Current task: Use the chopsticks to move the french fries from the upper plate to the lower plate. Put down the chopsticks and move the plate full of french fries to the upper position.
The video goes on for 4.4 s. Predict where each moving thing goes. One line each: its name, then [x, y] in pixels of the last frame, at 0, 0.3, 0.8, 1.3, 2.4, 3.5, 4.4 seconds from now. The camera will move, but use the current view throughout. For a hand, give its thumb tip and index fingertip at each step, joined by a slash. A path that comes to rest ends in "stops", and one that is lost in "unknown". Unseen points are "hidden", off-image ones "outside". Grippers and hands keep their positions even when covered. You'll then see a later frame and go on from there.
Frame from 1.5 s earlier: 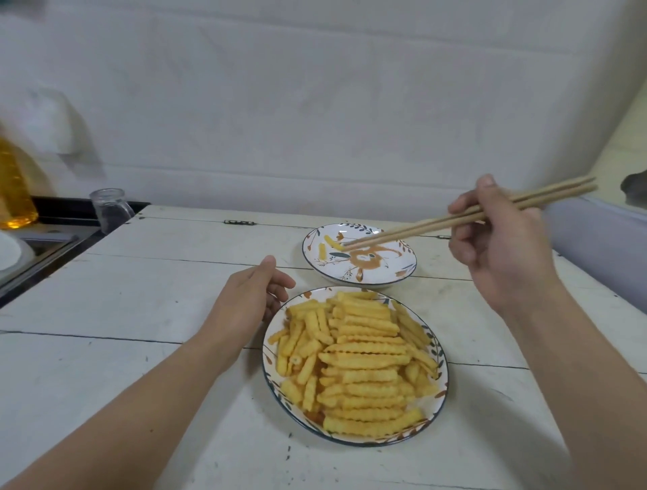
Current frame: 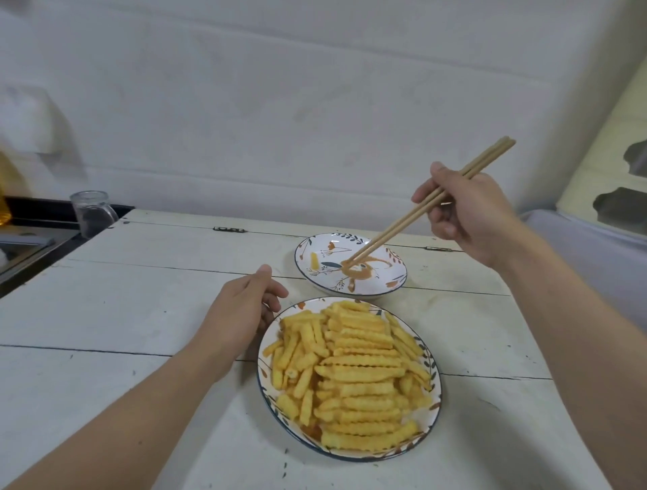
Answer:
pair of wooden chopsticks: [429, 203] [370, 208] [422, 196] [442, 220] [429, 315] [429, 315] [371, 401]
patterned plate heaped with fries: [349, 378] [349, 378] [349, 378] [349, 378] [355, 375] [306, 285] [306, 288]
white plate with orange animal design: [350, 265] [350, 265] [350, 265] [350, 265] [354, 264] [450, 308] [470, 320]
short french fry: [314, 262] [314, 262] [336, 258] [355, 305] hidden hidden hidden
left hand: [263, 264]/[286, 295] [263, 262]/[284, 294] [266, 264]/[286, 296] [264, 265]/[285, 295] [286, 402]/[296, 418] [250, 306]/[266, 303] [211, 328]/[228, 308]
right hand: [432, 165]/[418, 200] [367, 182]/[360, 210] [427, 159]/[410, 196] [438, 176]/[429, 221] [411, 289]/[392, 291] [536, 329]/[525, 345] [442, 460]/[391, 424]

